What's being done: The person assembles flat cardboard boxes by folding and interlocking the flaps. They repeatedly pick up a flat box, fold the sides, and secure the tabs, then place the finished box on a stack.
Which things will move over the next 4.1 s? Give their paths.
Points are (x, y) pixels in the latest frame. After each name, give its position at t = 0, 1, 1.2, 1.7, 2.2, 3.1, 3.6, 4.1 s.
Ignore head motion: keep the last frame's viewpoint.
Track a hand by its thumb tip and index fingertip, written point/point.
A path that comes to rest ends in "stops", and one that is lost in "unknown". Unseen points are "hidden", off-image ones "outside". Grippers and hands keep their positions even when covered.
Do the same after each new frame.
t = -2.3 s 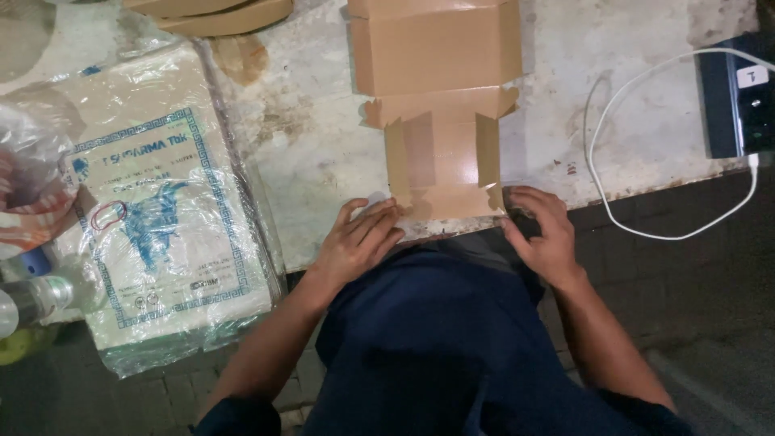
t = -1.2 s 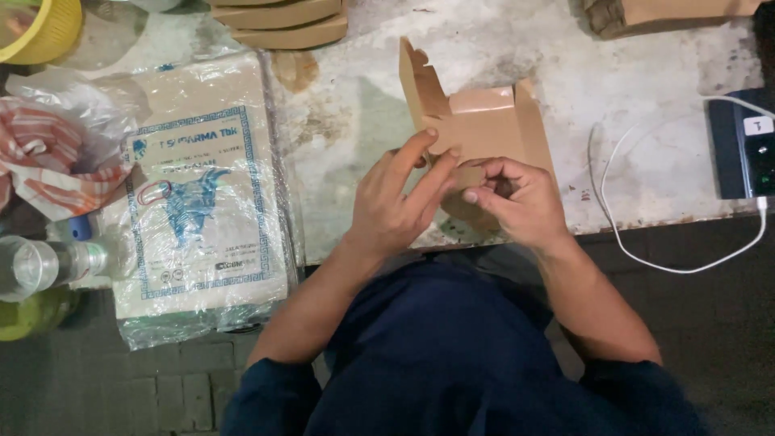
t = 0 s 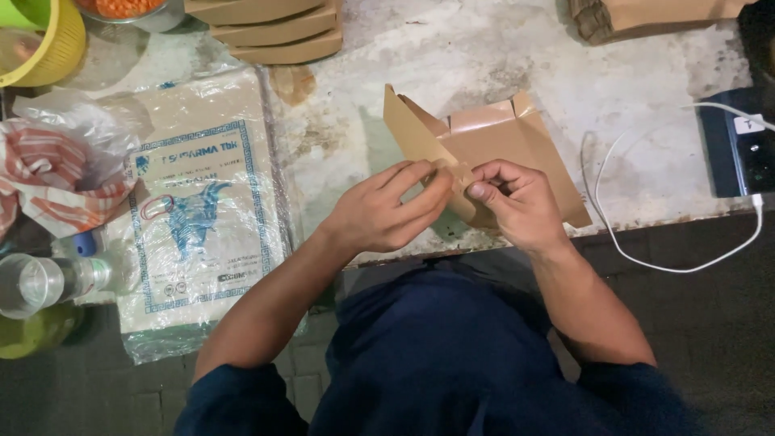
brown cardboard box: (482, 157) (482, 154) (488, 153) (489, 148) (513, 139) (528, 147) (552, 155) (559, 161)
left hand: (444, 192)/(451, 187) (444, 213)/(450, 200) (440, 214)/(445, 203) (388, 153)/(382, 124) (447, 217)/(442, 187) (433, 222)/(455, 197) (446, 225)/(448, 188) (452, 214)/(458, 189)
right hand: (471, 186)/(471, 184) (462, 191)/(463, 174) (456, 196)/(458, 178) (465, 235)/(458, 241) (472, 198)/(457, 184) (472, 208)/(471, 183) (490, 203)/(490, 186) (485, 204)/(485, 185)

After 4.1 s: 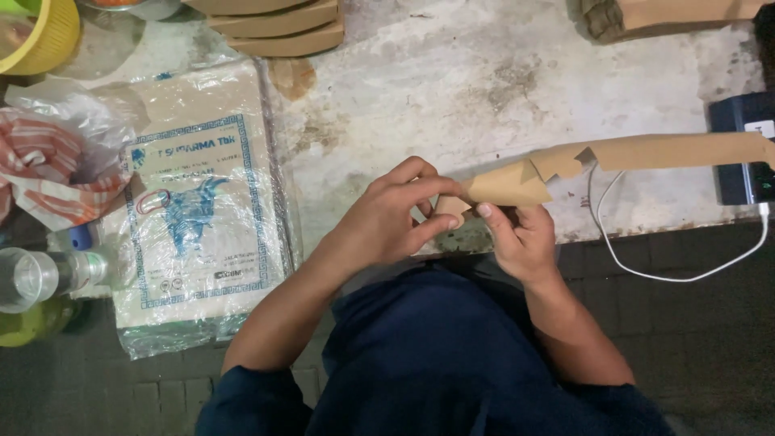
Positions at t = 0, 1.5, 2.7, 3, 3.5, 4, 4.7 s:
brown cardboard box: (563, 167) (537, 158) (529, 135) (525, 136) (541, 141) (502, 142) (493, 165)
left hand: (452, 219)/(459, 194) (467, 204)/(451, 201) (465, 209)/(478, 205) (461, 220)/(477, 210) (491, 245)/(479, 241) (476, 207)/(484, 182) (456, 224)/(464, 211)
right hand: (486, 207)/(487, 188) (477, 215)/(479, 197) (506, 198)/(491, 209) (500, 201)/(478, 212) (509, 181)/(515, 164) (485, 223)/(488, 196) (497, 201)/(498, 194)

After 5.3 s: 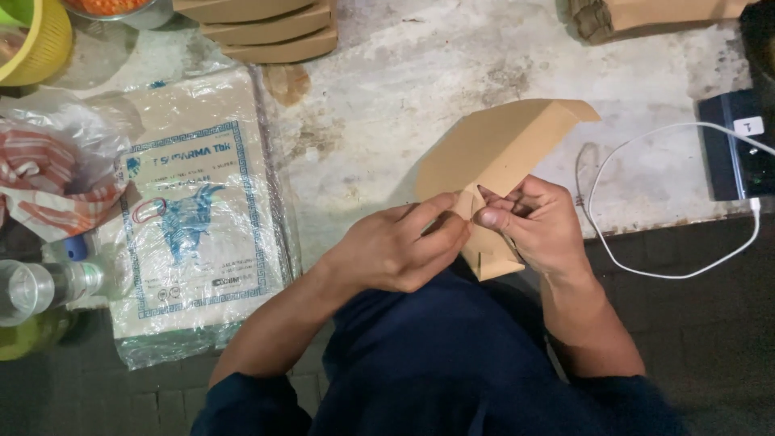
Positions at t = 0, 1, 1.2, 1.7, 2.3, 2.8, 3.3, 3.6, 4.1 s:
brown cardboard box: (490, 172) (428, 139) (437, 141) (412, 133) (413, 173) (406, 174) (436, 177) (469, 153) (469, 161)
left hand: (462, 231)/(462, 228) (371, 164)/(376, 161) (380, 159)/(386, 155) (474, 205)/(463, 192) (440, 198)/(443, 203) (447, 198)/(439, 194) (497, 293)/(501, 291) (477, 349)/(491, 359) (483, 365)/(515, 372)
right hand: (482, 216)/(489, 193) (534, 178)/(536, 174) (511, 177)/(505, 155) (478, 178)/(493, 162) (479, 184)/(466, 187) (472, 195)/(460, 182) (501, 167)/(499, 151) (523, 165)/(545, 127) (569, 164)/(548, 125)

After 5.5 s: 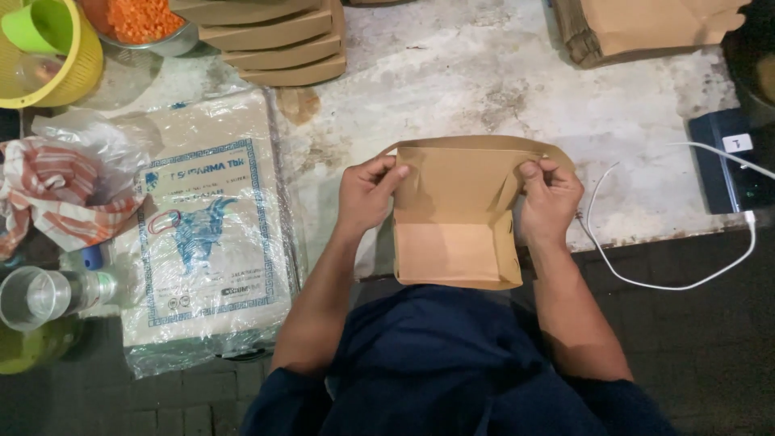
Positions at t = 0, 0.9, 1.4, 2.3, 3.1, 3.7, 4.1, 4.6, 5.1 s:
brown cardboard box: (460, 212) (473, 159) (420, 136) (398, 189) (397, 205) (396, 200) (397, 204) (446, 198) (471, 172)
left hand: (409, 170)/(408, 177) (462, 192)/(454, 181) (455, 190)/(450, 186) (465, 203)/(463, 201) (467, 209)/(460, 212) (452, 200)/(455, 204) (458, 206)/(463, 204) (385, 173)/(378, 138) (446, 219)/(463, 189)
right hand: (525, 162)/(536, 167) (529, 170)/(573, 182) (481, 200)/(486, 192) (477, 202)/(482, 201) (474, 204)/(480, 207) (466, 217)/(478, 207) (463, 212)/(474, 193) (524, 188)/(538, 177) (472, 226)/(479, 197)

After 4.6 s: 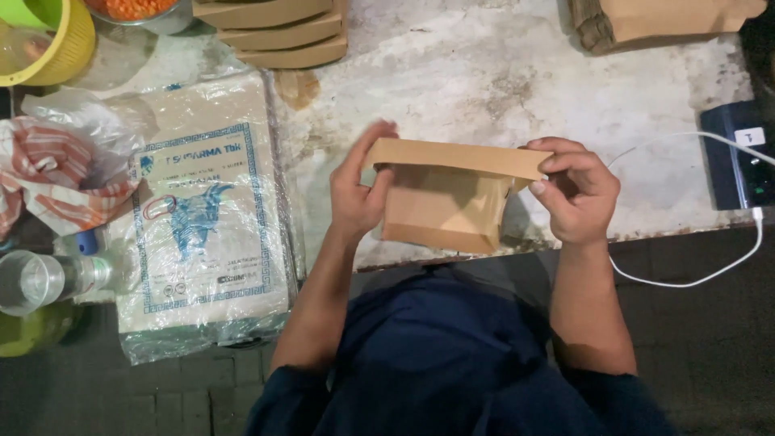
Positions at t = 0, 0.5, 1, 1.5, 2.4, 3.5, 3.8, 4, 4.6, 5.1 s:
brown cardboard box: (451, 188) (478, 161) (498, 162) (526, 158) (530, 158) (481, 160) (481, 156) (482, 155) (459, 144) outside
left hand: (388, 161)/(382, 124) (450, 209)/(469, 178) (477, 215)/(471, 206) (473, 200)/(473, 198) (470, 202)/(477, 202) (444, 205)/(442, 180) (448, 213)/(447, 190) (457, 217)/(453, 192) (431, 202)/(423, 162) outside
right hand: (531, 179)/(547, 168) (476, 217)/(485, 187) (489, 195)/(501, 191) (485, 200)/(488, 200) (476, 218)/(476, 198) (462, 232)/(476, 194) (469, 218)/(477, 181) (471, 216)/(474, 183) (456, 253)/(492, 179) (495, 214)/(490, 191)

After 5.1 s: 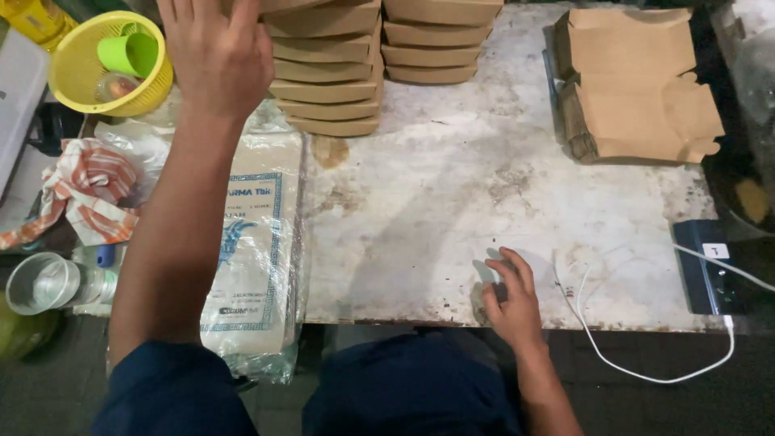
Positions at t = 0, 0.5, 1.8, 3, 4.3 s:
brown cardboard box: (291, 5) hidden outside stops
flat brown cardboard box blank: (642, 85) (642, 85) (664, 86) (684, 69) (468, 216)
right hand: (489, 285)/(487, 264) (485, 282)/(480, 266) (492, 281)/(489, 270) (518, 267)/(515, 255) (636, 145)/(648, 156)

